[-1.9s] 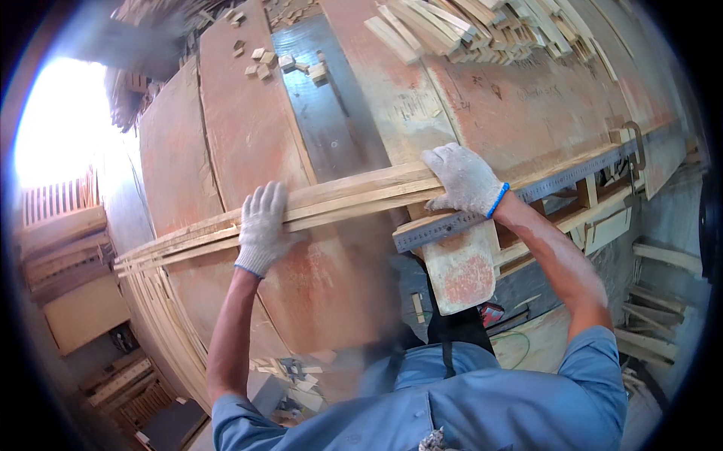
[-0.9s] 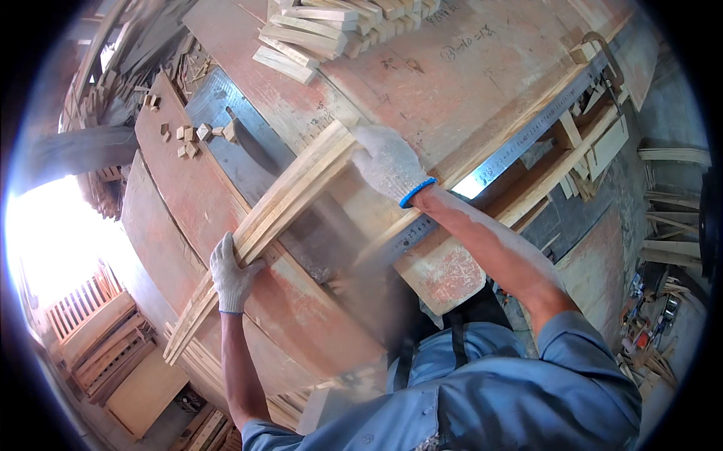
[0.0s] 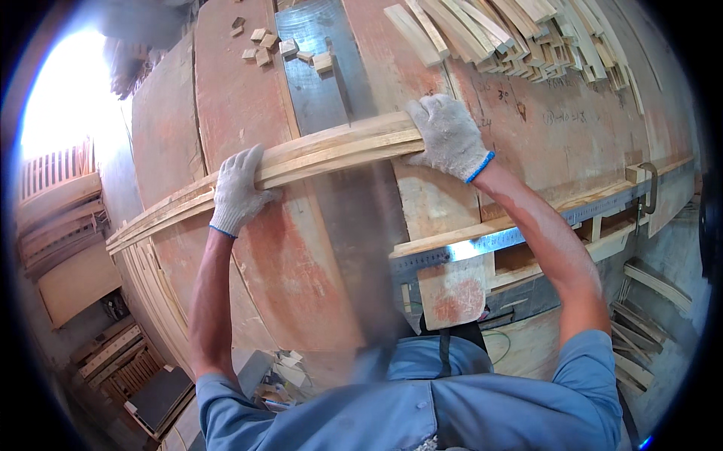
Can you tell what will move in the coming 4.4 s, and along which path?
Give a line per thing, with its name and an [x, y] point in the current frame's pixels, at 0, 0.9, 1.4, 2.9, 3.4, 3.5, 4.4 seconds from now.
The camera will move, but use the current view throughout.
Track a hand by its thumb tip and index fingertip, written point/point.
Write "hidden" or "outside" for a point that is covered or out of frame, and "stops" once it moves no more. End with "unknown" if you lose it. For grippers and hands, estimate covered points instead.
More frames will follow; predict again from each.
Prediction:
bundle of long wooden strips: [269, 169] [217, 166] [228, 212] [291, 185] [290, 171] [286, 170] [270, 148]
bunch of short wood pieces: hidden [392, 82] outside hidden hidden hidden hidden
left hand: [274, 192]/[258, 146] [265, 159]/[248, 118] [283, 221]/[268, 175] [281, 209]/[263, 162] [277, 199]/[263, 153] [277, 197]/[264, 150] [274, 170]/[262, 128]
right hand: [413, 153]/[413, 111] [405, 105]/[424, 76] [517, 7]/outside [440, 166]/[451, 162] [430, 166]/[450, 146] [425, 159]/[447, 120] [411, 125]/[411, 95]

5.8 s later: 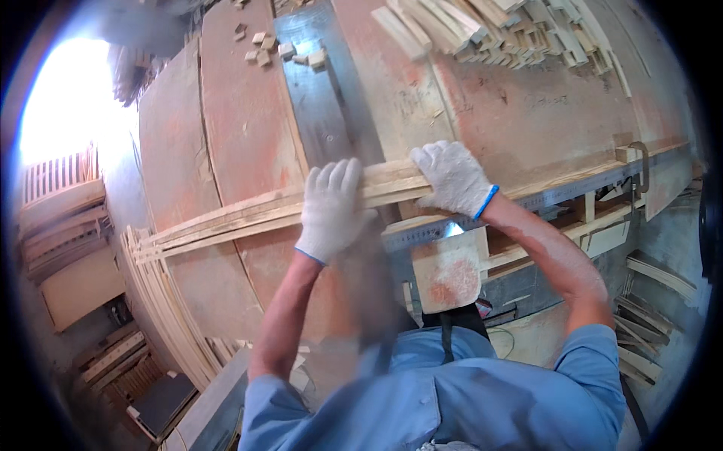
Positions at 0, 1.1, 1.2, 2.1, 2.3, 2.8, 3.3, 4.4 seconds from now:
bundle of long wooden strips: [296, 207] [299, 171] [299, 169] [278, 151] [275, 145] [226, 162] [260, 225] [309, 215]
bunch of short wood pieces: hidden hidden hidden hidden hidden [386, 90] outside hidden
left hand: [361, 210]/[349, 164] [285, 202]/[272, 154] [283, 199]/[271, 151] [277, 176]/[269, 131] [276, 168]/[268, 125] [274, 162]/[263, 123] [319, 228]/[316, 196] [315, 235]/[298, 187]
right hand: [422, 204]/[418, 162] [429, 157]/[440, 150] [428, 155]/[439, 148] [411, 124]/[405, 104] [409, 127]/[401, 92] [401, 110]/[417, 86] outside [437, 207]/[433, 164]

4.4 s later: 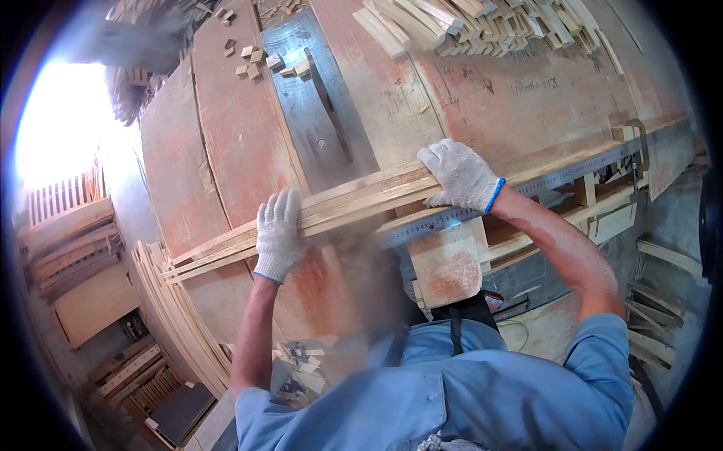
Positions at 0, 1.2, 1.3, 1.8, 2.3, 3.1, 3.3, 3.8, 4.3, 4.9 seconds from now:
bundle of long wooden strips: [307, 216] [292, 166] [287, 164] [277, 155] [268, 145] [239, 188] [249, 196] [294, 216] [297, 212] [298, 171]
bunch of short wood pieces: hidden hidden hidden hidden hidden [432, 20] outside hidden hidden hidden
left hand: [316, 236]/[295, 190] [280, 195]/[266, 153] [280, 194]/[265, 155] [277, 179]/[263, 138] [272, 163]/[259, 129] [277, 184]/[265, 153] [295, 200]/[281, 165] [350, 208]/[336, 170] [293, 237]/[274, 195] [285, 203]/[266, 161]
right hand: [431, 200]/[424, 158] [409, 151]/[423, 122] [399, 146]/[409, 105] [396, 133]/[389, 93] [384, 113]/[383, 83] [436, 37]/[465, 25] outside [411, 202]/[405, 160] [411, 189]/[407, 147] [415, 159]/[424, 145]

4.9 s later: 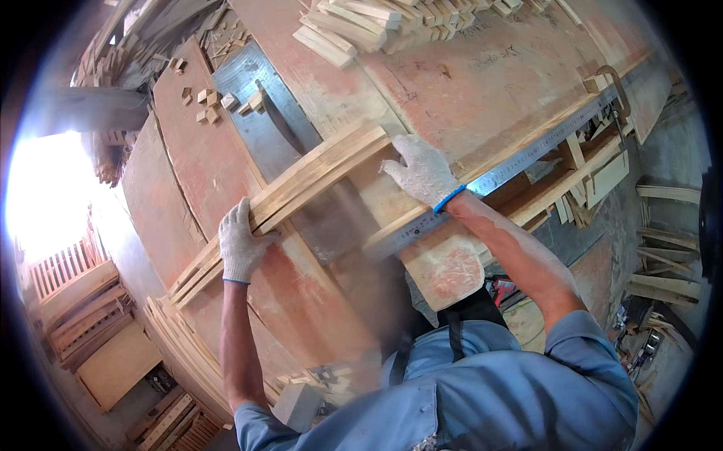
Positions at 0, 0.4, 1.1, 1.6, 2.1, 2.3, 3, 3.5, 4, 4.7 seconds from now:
bundle of long wooden strips: [275, 203] [277, 195] [256, 192] [247, 176] [230, 236] [251, 256] [252, 258] [298, 250] [298, 249] [285, 199]
bunch of short wood pieces: hidden hidden hidden hidden [384, 93] [474, 37] outside hidden hidden hidden
left hand: [271, 236]/[244, 199] [269, 230]/[244, 193] [263, 215]/[239, 179] [253, 195]/[231, 165] [264, 225]/[238, 201] [280, 249]/[249, 223] [277, 254]/[246, 228] [334, 243]/[306, 207] [308, 270]/[275, 235] [275, 236]/[247, 199]
right hand: [387, 166]/[394, 149] [382, 161]/[395, 147] [360, 142]/[347, 114] [348, 122]/[331, 90] [398, 110]/[408, 89] [472, 56]/[482, 59] outside [400, 191]/[386, 144] [399, 198]/[383, 160] [379, 160]/[390, 140]

